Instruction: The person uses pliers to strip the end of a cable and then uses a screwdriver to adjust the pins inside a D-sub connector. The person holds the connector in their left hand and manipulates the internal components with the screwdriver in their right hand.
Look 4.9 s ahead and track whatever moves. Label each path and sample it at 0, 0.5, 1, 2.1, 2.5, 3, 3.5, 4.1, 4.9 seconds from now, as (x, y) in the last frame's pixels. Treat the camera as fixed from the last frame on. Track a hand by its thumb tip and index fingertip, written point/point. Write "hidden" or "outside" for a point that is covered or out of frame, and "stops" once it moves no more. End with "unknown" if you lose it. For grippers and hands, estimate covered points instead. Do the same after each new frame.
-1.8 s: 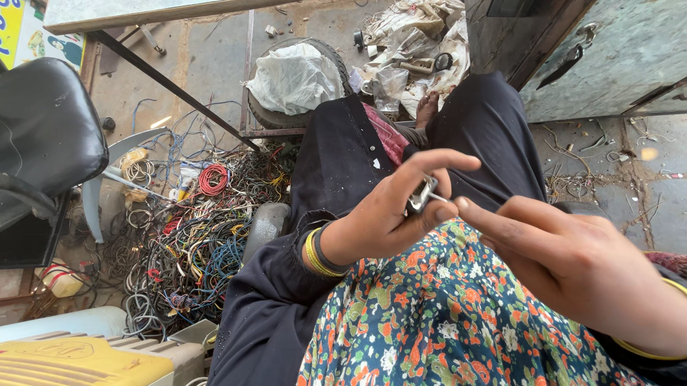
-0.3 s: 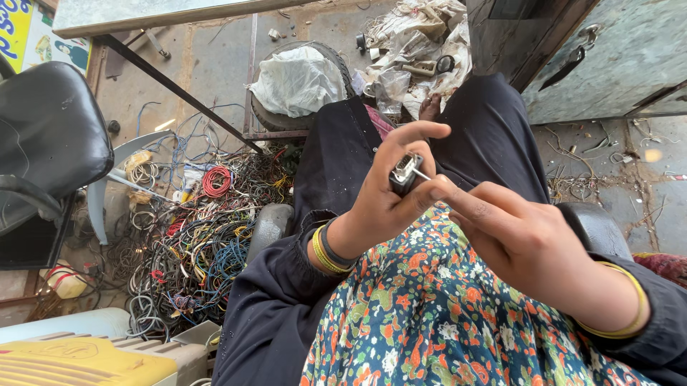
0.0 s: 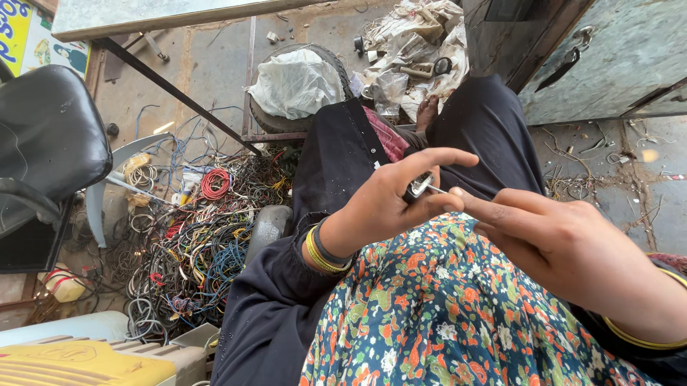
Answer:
black and silver D-sub connector: (419, 187) (423, 194) (420, 201) (377, 175) (403, 143) (399, 150) (396, 157) (414, 157) (400, 178)
green-handled screwdriver: (443, 192) (444, 200) (445, 205) (448, 186) (450, 177) (423, 166) (410, 172) (450, 168) (430, 190)
left hand: (459, 207)/(467, 156) (449, 212)/(465, 180) (448, 222)/(464, 197) (390, 173)/(402, 161) (428, 163)/(419, 118) (407, 149)/(435, 144) (379, 164)/(416, 149) (439, 182)/(451, 125) (426, 164)/(432, 138)
right hand: (483, 243)/(458, 198) (496, 248)/(452, 194) (494, 250)/(452, 204) (418, 216)/(406, 178) (449, 196)/(440, 153) (450, 200)/(435, 162) (437, 202)/(418, 169) (469, 195)/(455, 161) (450, 217)/(435, 184)

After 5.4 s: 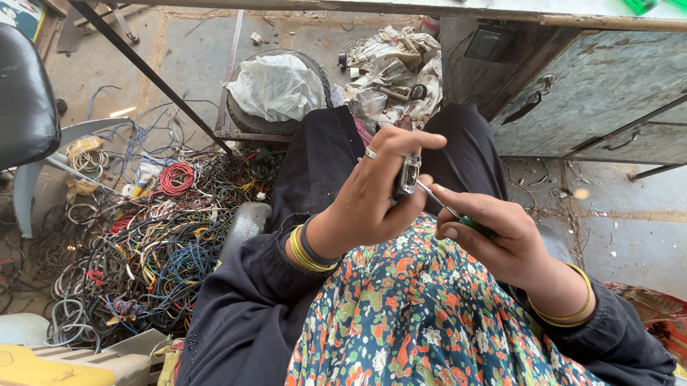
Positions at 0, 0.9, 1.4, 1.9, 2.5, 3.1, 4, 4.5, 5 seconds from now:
black and silver D-sub connector: (409, 174) (422, 163) (431, 180) (434, 186) (430, 180) (435, 169) (432, 172) (423, 189) (420, 204)
green-handled screwdriver: (459, 218) (476, 206) (484, 205) (486, 212) (456, 201) (465, 184) (458, 189) (435, 194) (431, 210)
left hand: (421, 181)/(428, 141) (423, 174)/(451, 136) (436, 196)/(459, 144) (438, 200)/(465, 155) (438, 195)/(459, 153) (439, 189)/(454, 141) (424, 192)/(451, 138) (458, 216)/(453, 144) (454, 222)/(457, 174)
right hand: (447, 233)/(438, 189) (476, 226)/(469, 179) (483, 226)/(479, 178) (487, 231)/(481, 185) (481, 243)/(467, 193) (489, 232)/(476, 179) (479, 227)/(468, 185) (453, 208)/(445, 188) (445, 235)/(441, 213)

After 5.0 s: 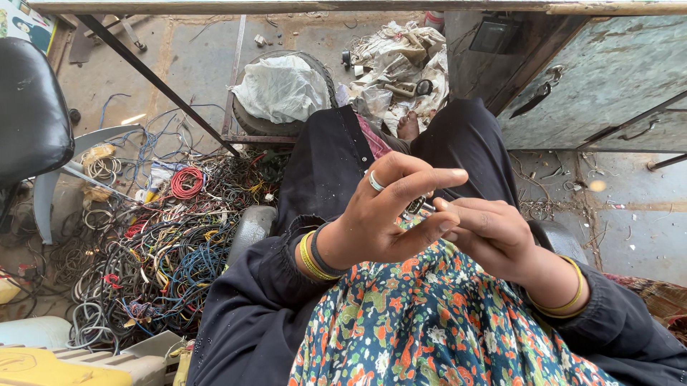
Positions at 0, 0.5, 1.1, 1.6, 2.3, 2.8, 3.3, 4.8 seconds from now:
black and silver D-sub connector: (418, 203) (425, 204) (416, 186) (413, 199) (440, 204) (452, 219) (460, 238) (400, 178)
green-handled screwdriver: (432, 208) (462, 229) (436, 196) (429, 206) (462, 210) (474, 223) (484, 238) hidden
left hand: (453, 220)/(453, 172) (405, 218)/(456, 171) (409, 193)/(440, 166) (406, 219)/(437, 178) (472, 224)/(456, 200) (476, 233)/(466, 217) (468, 261)/(480, 248) (422, 183)/(425, 167)
right hand: (447, 233)/(442, 211) (478, 239)/(445, 215) (455, 215)/(446, 192) (436, 222)/(436, 200) (504, 255)/(476, 208) (521, 266)/(479, 218) (547, 266)/(495, 235) (443, 221)/(426, 184)

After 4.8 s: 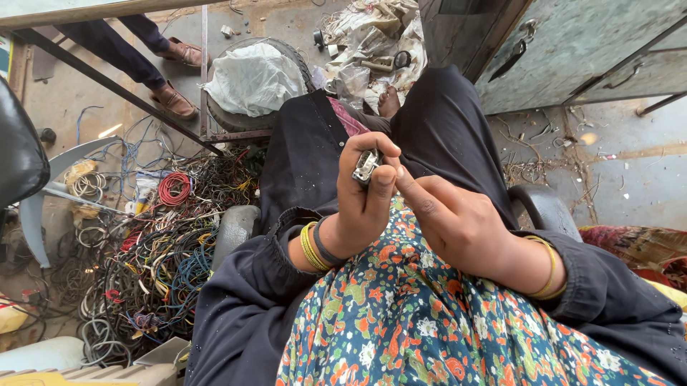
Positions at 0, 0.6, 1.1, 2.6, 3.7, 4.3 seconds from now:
black and silver D-sub connector: (366, 167) (404, 181) (415, 197) (387, 174) (377, 176) (397, 204)
green-handled screwdriver: hidden (418, 177) (428, 192) (438, 191) (416, 199) (452, 215)
left hand: (388, 170)/(391, 151) (436, 196)/(439, 176) (443, 218)/(446, 196) (427, 187)/(425, 176) (410, 160)/(426, 149) (411, 237)/(432, 184)
right hand: (419, 205)/(393, 170) (458, 227)/(430, 175) (481, 240)/(435, 190) (429, 203)/(429, 171) (416, 224)/(396, 171) (446, 232)/(433, 212)

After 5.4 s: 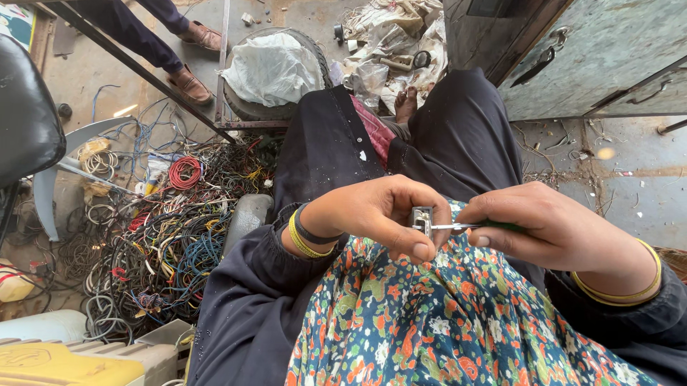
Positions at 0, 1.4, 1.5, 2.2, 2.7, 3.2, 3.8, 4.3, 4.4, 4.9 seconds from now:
black and silver D-sub connector: (422, 221) (422, 183) (427, 185) (440, 192) (436, 168) (429, 150) (429, 158) (415, 158) (409, 167) (416, 157)
green-handled screwdriver: (478, 226) (468, 204) (474, 207) (492, 213) (503, 199) (517, 181) (500, 193) (436, 165) (462, 182) (430, 163)
left hand: (425, 254)/(433, 246) (467, 207)/(438, 183) (467, 210)/(442, 188) (464, 202)/(438, 193) (457, 191)/(443, 158) (436, 162)/(455, 147) (443, 174)/(455, 165) (436, 173)/(441, 152) (443, 179)/(434, 166) (448, 157)/(452, 150)
right hand: (478, 243)/(465, 227) (476, 227)/(459, 185) (482, 232)/(465, 184) (500, 240)/(481, 198) (497, 219)/(493, 186) (507, 200)/(500, 159) (501, 215)/(483, 170) (458, 193)/(445, 162) (461, 197)/(437, 170) (461, 201)/(438, 161)

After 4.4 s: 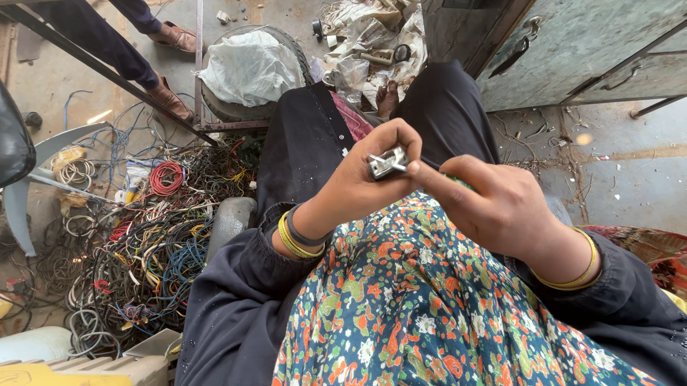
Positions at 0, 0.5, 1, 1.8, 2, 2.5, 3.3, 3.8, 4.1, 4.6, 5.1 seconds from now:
black and silver D-sub connector: (388, 163) (396, 152) (405, 156) (401, 145) (409, 153) (398, 147) (400, 158) (381, 174) (378, 169) (384, 167) (396, 164)
green-handled screwdriver: (441, 176) (409, 158) (416, 163) (486, 159) (470, 164) (478, 178) (465, 185) (422, 177) (414, 173) (415, 169) (415, 163)
left hand: (421, 173)/(412, 161) (428, 151)/(431, 143) (433, 156)/(437, 144) (430, 161)/(430, 159) (438, 166)/(444, 165) (432, 153)/(433, 153) (436, 157)/(436, 149) (421, 159)/(427, 149) (417, 153)/(431, 145) (420, 149)/(440, 141) (424, 153)/(440, 137)
right hand: (441, 191)/(415, 165) (441, 194)/(416, 156) (449, 201)/(424, 159) (479, 175)/(476, 155) (464, 178)/(462, 154) (471, 197)/(456, 154) (465, 203)/(445, 161) (451, 201)/(430, 168) (442, 194)/(425, 172) (447, 194)/(426, 169) (445, 185)/(419, 164)

